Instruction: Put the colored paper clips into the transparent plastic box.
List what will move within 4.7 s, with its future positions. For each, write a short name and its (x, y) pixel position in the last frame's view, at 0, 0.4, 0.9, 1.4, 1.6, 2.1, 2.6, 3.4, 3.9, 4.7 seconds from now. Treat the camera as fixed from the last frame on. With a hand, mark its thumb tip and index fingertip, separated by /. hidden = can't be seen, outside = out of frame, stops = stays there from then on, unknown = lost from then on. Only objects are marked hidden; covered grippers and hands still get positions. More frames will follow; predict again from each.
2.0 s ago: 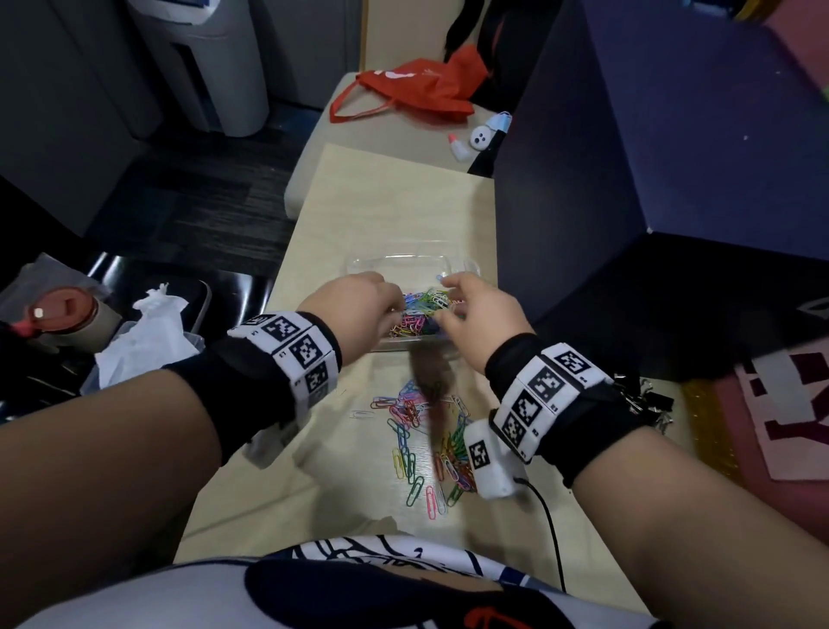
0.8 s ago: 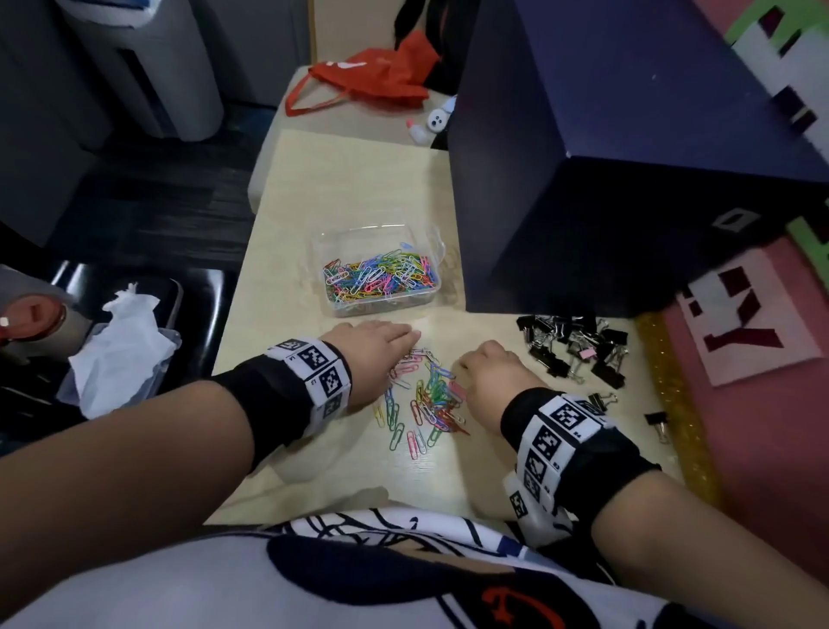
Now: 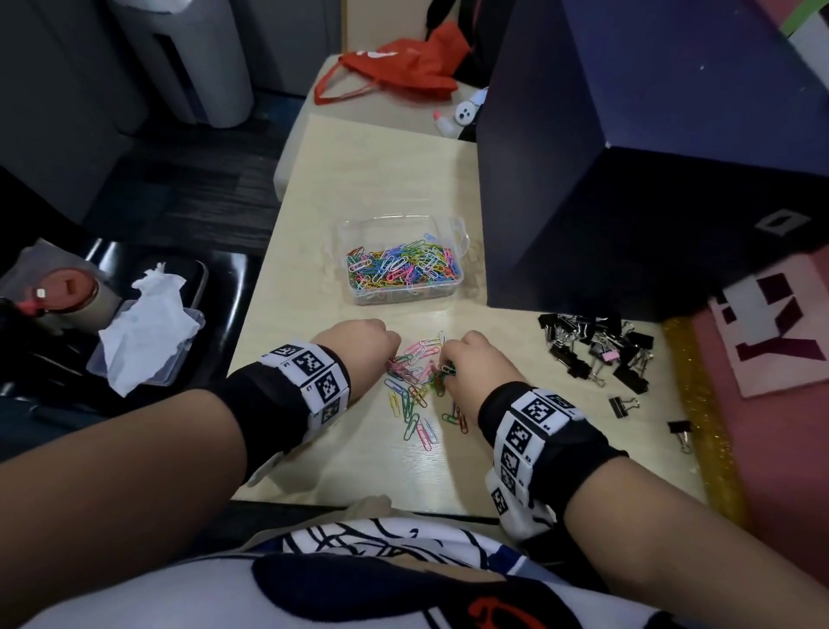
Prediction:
bunch of colored paper clips: (420, 386) (417, 375) (417, 375) (417, 375) (417, 375) (416, 373) (407, 369) (414, 356) (414, 356) (414, 369)
left hand: (377, 357)/(381, 355) (392, 328)/(395, 326) (389, 258)/(395, 241) (384, 306)/(392, 295) (366, 337)/(375, 326) (361, 365)/(385, 339) (361, 380)/(384, 340) (392, 313)/(399, 313) (400, 305)/(409, 300) (387, 341)/(388, 342)
right hand: (457, 375)/(441, 362) (460, 327)/(451, 321) (435, 255)/(431, 235) (460, 303)/(440, 287) (482, 354)/(466, 332) (457, 404)/(459, 363) (403, 413)/(413, 339) (439, 292)/(433, 291) (465, 350)/(469, 323) (449, 345)/(437, 340)

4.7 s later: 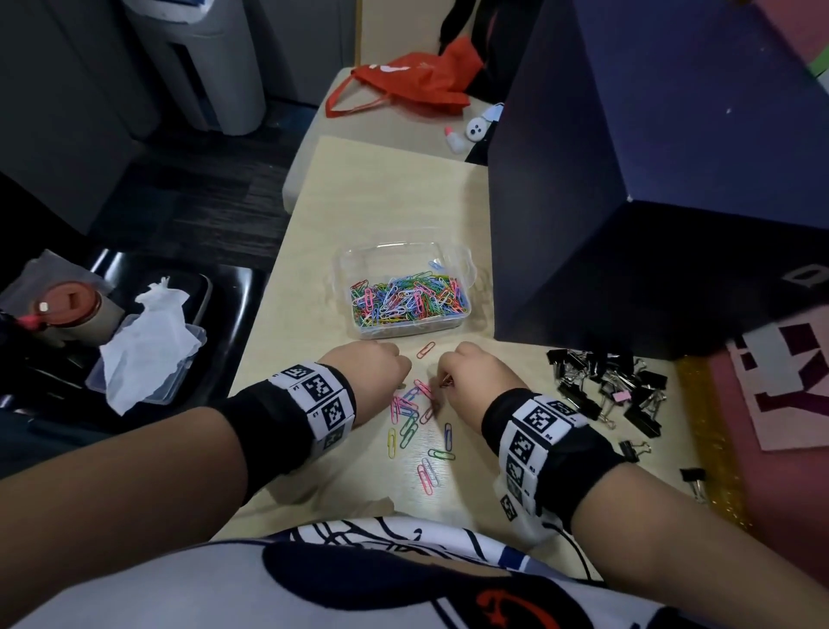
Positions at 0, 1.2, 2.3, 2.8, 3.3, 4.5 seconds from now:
left hand: (389, 376)/(389, 375) (383, 408)/(394, 391) (397, 387)/(404, 375) (396, 356)/(391, 356) (384, 313)/(390, 292) (381, 378)/(380, 380)
right hand: (452, 381)/(440, 375) (450, 406)/(429, 381) (420, 418)/(418, 388) (444, 367)/(443, 352) (460, 337)/(461, 323) (442, 389)/(431, 387)

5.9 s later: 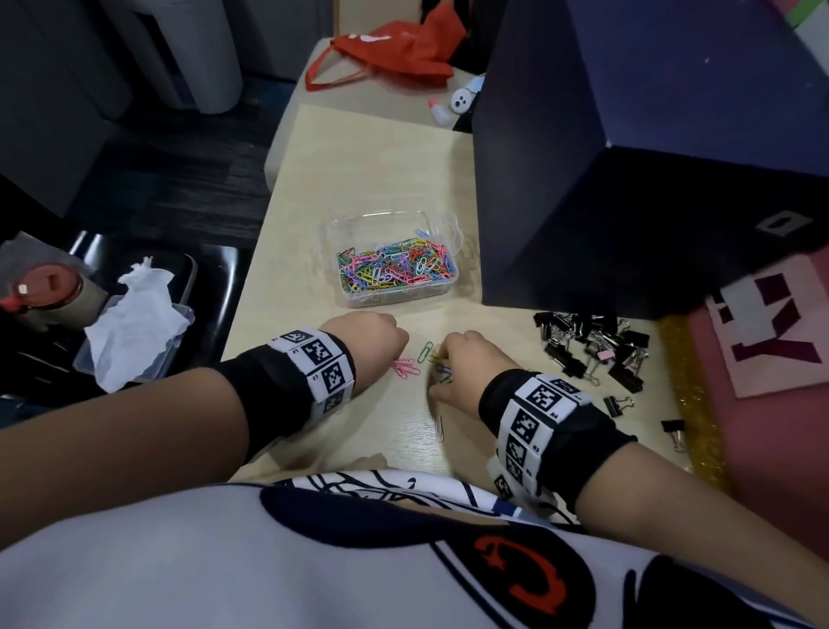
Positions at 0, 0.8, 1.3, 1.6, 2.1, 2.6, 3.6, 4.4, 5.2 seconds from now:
bunch of colored paper clips: (422, 364) (420, 345) (434, 264) hidden hidden hidden hidden hidden hidden
left hand: (383, 356)/(387, 352) (387, 326)/(384, 330) (374, 255)/(375, 240) (390, 292)/(401, 282) (396, 358)/(396, 352) (390, 341)/(394, 332) (358, 302)/(354, 301) (376, 330)/(386, 272) (416, 337)/(419, 266)
right hand: (429, 394)/(441, 354) (451, 345)/(436, 336) (433, 272)/(433, 262) (456, 359)/(458, 349) (406, 364)/(413, 333) (428, 349)/(423, 336) (428, 312)/(433, 313) (439, 344)/(436, 335) (457, 333)/(472, 307)

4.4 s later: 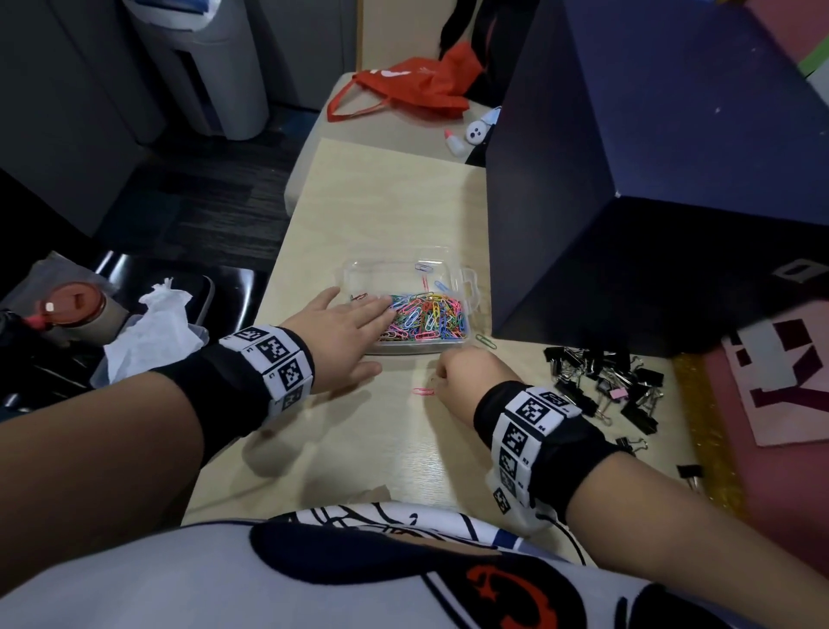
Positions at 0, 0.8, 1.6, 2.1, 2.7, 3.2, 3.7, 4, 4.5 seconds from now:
left hand: (384, 362)/(396, 304) (423, 370)/(428, 299) (420, 362)/(432, 298) (376, 307)/(377, 269) (359, 293)/(356, 301) (364, 294)/(362, 296) (391, 348)/(408, 308) (412, 370)/(430, 322) (412, 384)/(425, 323)
right hand: (446, 377)/(444, 367) (464, 366)/(480, 340) (495, 362)/(480, 346) (499, 362)/(494, 357) (458, 332)/(464, 324) (496, 370)/(478, 349) (486, 368)/(467, 353) (491, 374)/(471, 356) (488, 371)/(476, 365)

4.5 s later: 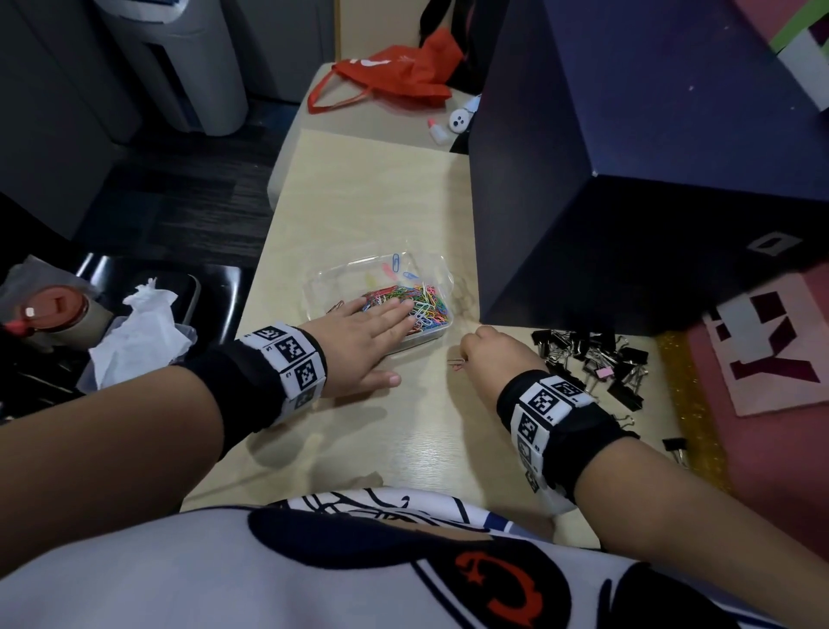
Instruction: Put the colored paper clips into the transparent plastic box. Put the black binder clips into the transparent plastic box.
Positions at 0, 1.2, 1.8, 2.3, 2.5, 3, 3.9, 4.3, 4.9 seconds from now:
transparent plastic box: (382, 302) (391, 305) (383, 295) (400, 331) (404, 335) (404, 335) (404, 335) (404, 335) (413, 337)
left hand: (403, 371)/(413, 312) (349, 292)/(332, 289) (338, 288)/(316, 275) (352, 311)/(336, 268) (351, 307)/(347, 272) (388, 326)/(384, 282) (381, 360)/(373, 273) (378, 368)/(371, 278) (388, 364)/(385, 287)
right hand: (478, 356)/(466, 351) (450, 310)/(439, 284) (440, 327)/(431, 314) (427, 368)/(415, 374) (421, 369)/(432, 341) (419, 363)/(427, 356) (405, 312)/(401, 304) (410, 369)/(415, 371) (461, 312)/(445, 313)

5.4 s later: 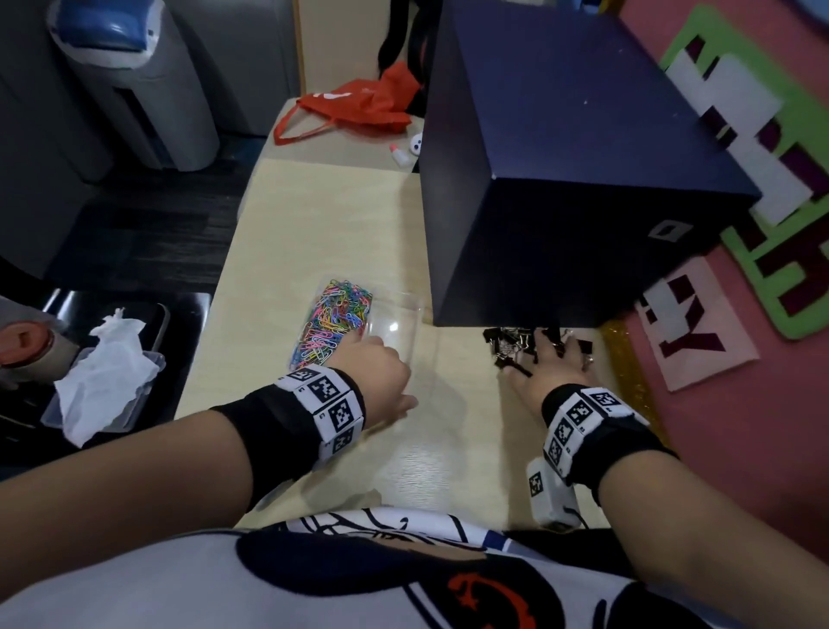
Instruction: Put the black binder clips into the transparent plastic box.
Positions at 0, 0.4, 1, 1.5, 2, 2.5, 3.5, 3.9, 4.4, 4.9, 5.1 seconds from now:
transparent plastic box: (359, 332) (350, 337) (337, 316) stops
bunch of black binder clips: (535, 348) (468, 368) (481, 376) (481, 376) (452, 377) (401, 378) (380, 373) (372, 379) stops
black binder clip: hidden hidden hidden hidden hidden hidden hidden (426, 350) (418, 341) (425, 344) (408, 316)
left hand: (418, 393)/(389, 381) (387, 383)/(379, 384) (423, 394)/(439, 365) (394, 420)/(416, 391) (400, 397)/(410, 379) (329, 353)/(351, 335) (342, 393)/(359, 382) (351, 393)/(352, 382) (344, 356)/(343, 348) (336, 398)/(345, 387) (363, 370)/(354, 365)
right hand: (513, 372)/(533, 337) (456, 403)/(467, 348) (519, 366)/(558, 343) (569, 411)/(582, 395) (446, 391)/(473, 356) (455, 393)/(436, 361) (424, 391)/(424, 365) (418, 361)/(425, 350) (418, 380)/(425, 347) (418, 355)/(433, 330) (394, 322)/(400, 302)

